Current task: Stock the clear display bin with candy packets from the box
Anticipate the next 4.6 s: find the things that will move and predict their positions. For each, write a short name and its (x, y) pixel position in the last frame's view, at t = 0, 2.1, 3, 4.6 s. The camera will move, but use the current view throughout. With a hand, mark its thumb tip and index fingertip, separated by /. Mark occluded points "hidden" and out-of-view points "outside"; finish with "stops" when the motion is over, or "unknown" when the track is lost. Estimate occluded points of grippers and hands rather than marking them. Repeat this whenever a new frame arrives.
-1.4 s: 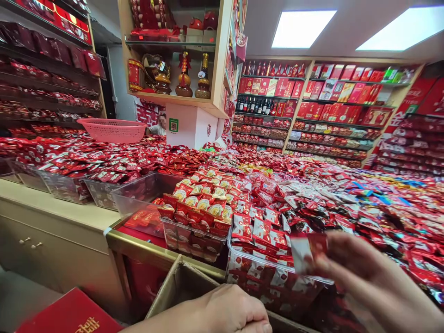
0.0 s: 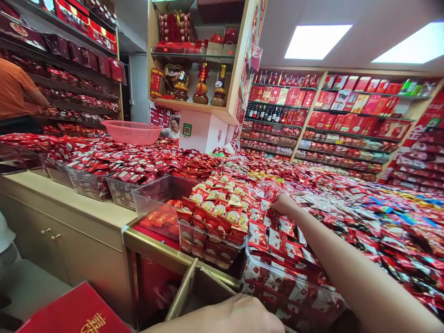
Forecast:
red and white candy packet: hidden (283, 309) hidden (282, 209)
left hand: outside outside/(309, 330) unknown
right hand: (269, 200)/(271, 202) (299, 293)/(301, 301) (277, 203)/(279, 201) (281, 205)/(283, 205)

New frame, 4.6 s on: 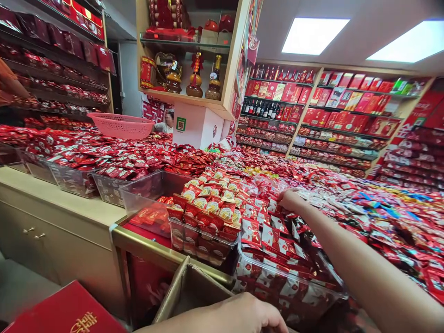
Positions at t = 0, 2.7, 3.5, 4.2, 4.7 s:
right hand: (275, 201)/(276, 201) (349, 213)/(349, 217) (299, 220)/(301, 218) (332, 209)/(332, 211) (296, 221)/(299, 220)

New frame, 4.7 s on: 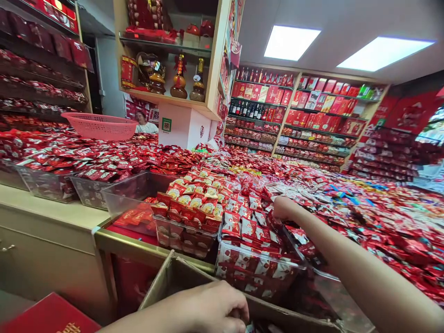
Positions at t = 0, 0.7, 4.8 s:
left hand: (242, 331)/(250, 325) (240, 332)/(248, 327) (244, 253)/(254, 265)

